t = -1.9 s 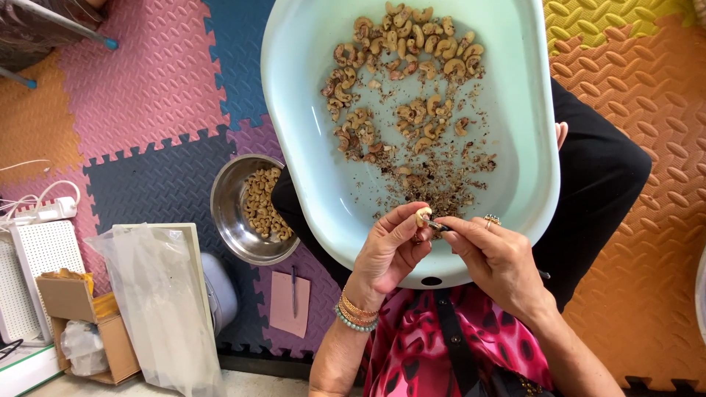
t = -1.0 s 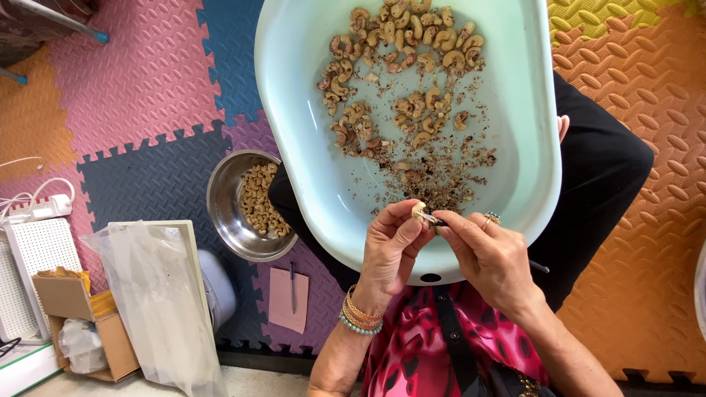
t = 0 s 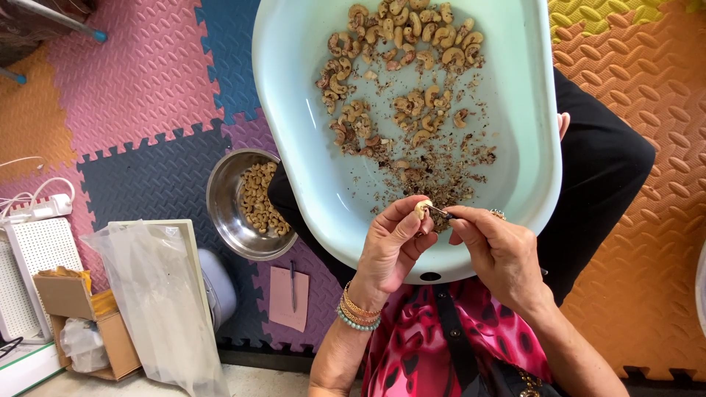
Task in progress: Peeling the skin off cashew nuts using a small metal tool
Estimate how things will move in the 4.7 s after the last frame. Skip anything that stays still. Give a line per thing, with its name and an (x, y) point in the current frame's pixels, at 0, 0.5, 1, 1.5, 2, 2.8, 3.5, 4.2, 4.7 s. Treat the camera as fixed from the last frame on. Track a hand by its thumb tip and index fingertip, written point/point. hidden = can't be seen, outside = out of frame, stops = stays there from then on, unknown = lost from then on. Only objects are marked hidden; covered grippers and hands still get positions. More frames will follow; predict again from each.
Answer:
small metal peeling knife with black handle: (447, 215) (446, 216) (446, 219) (449, 217) (447, 215) (465, 214) (443, 215) stops
cashew nut: (422, 207) (422, 208) (422, 210) (421, 203) (423, 201) (437, 219) (428, 211) (423, 205) (421, 204)
left hand: (416, 213)/(425, 197) (417, 215)/(422, 197) (416, 217)/(418, 203) (419, 210)/(419, 190) (423, 209)/(419, 194) (431, 225)/(436, 211) (418, 214)/(426, 203) (415, 213)/(421, 199) (414, 212)/(418, 198)

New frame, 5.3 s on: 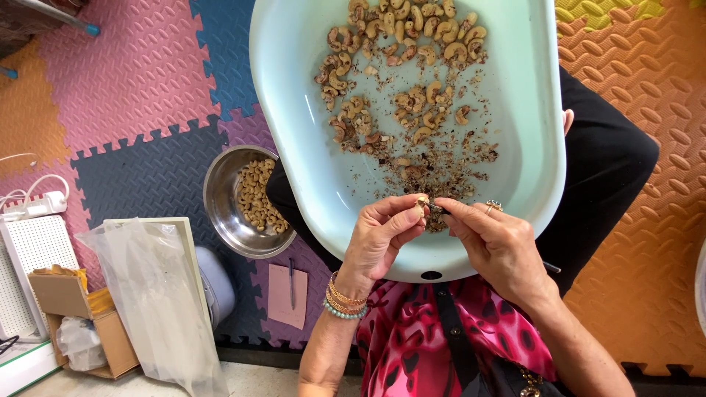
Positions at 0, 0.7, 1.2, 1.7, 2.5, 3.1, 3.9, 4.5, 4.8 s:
left hand: (415, 211)/(417, 196) (421, 216)/(422, 194) (418, 223)/(419, 202) (424, 223)/(419, 199) (422, 221)/(417, 200) (424, 224)/(419, 202) (416, 215)/(417, 196) stops

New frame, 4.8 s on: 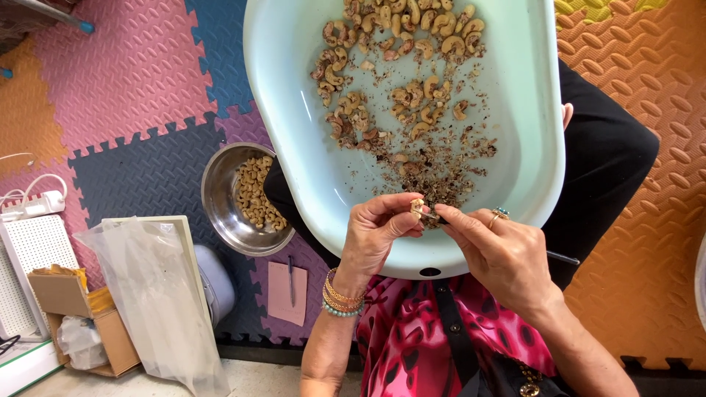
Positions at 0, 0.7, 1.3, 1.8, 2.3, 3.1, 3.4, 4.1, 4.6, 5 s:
right hand: (456, 222)/(441, 207) (462, 227)/(452, 212) (466, 221)/(456, 210) (462, 223)/(452, 215) (462, 222)/(452, 212) (459, 220)/(449, 211) (455, 219)/(444, 207) (458, 225)/(450, 214) stops

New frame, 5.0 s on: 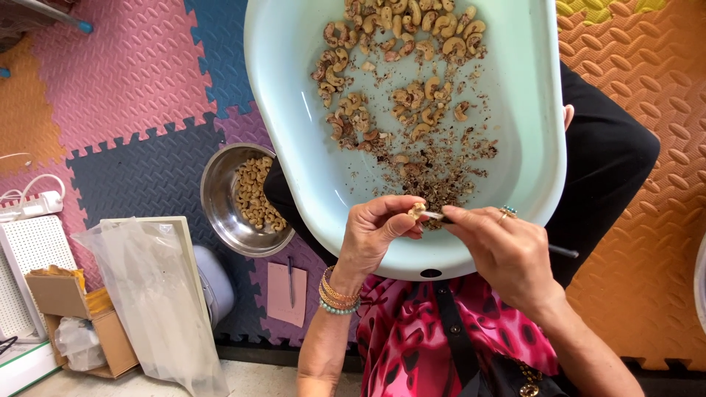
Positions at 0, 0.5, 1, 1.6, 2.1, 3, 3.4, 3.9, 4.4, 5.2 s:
small metal peeling knife with black handle: (445, 217) (455, 210) (465, 208) (463, 203) (455, 196) (466, 193) (457, 209) (454, 209) (450, 208) (447, 208)
cashew nut: (417, 211) (399, 202) hidden hidden hidden hidden hidden hidden hidden hidden
left hand: (411, 217)/(416, 198) (391, 201)/(407, 193) (243, 225)/(196, 213) (349, 110)/(354, 94) (364, 114)/(369, 107) (436, 214)/(438, 184) (428, 212)/(430, 182) (430, 217)/(431, 185) (431, 218)/(428, 192) (425, 213)/(423, 188)
right hand: (458, 222)/(447, 211) (464, 215)/(454, 203) (468, 224)/(463, 199) (466, 218)/(461, 193) (458, 213)/(454, 189) (450, 191)/(448, 183) (466, 222)/(458, 199) (463, 218)/(454, 197) (461, 209)/(451, 199) (459, 207)/(448, 197)

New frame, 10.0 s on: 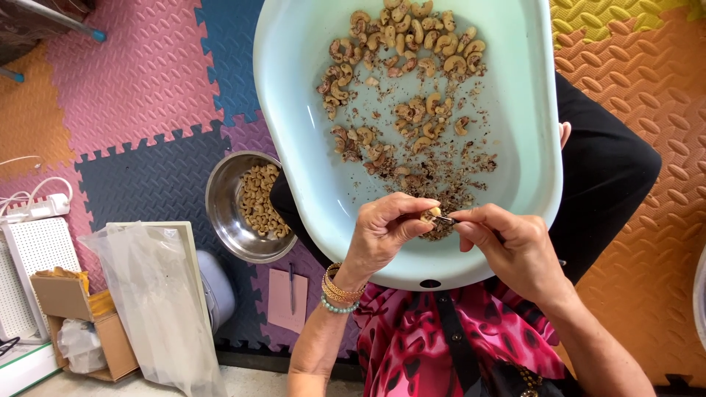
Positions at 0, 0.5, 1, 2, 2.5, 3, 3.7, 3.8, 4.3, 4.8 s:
right hand: (463, 225)/(453, 223) (464, 220)/(452, 238) (463, 229)/(456, 222) (459, 223)/(451, 214) (466, 219)/(452, 214) (467, 220)/(461, 210) (464, 222)/(455, 217) (463, 222)/(456, 216) (464, 221)/(456, 220) (468, 217)/(461, 210)

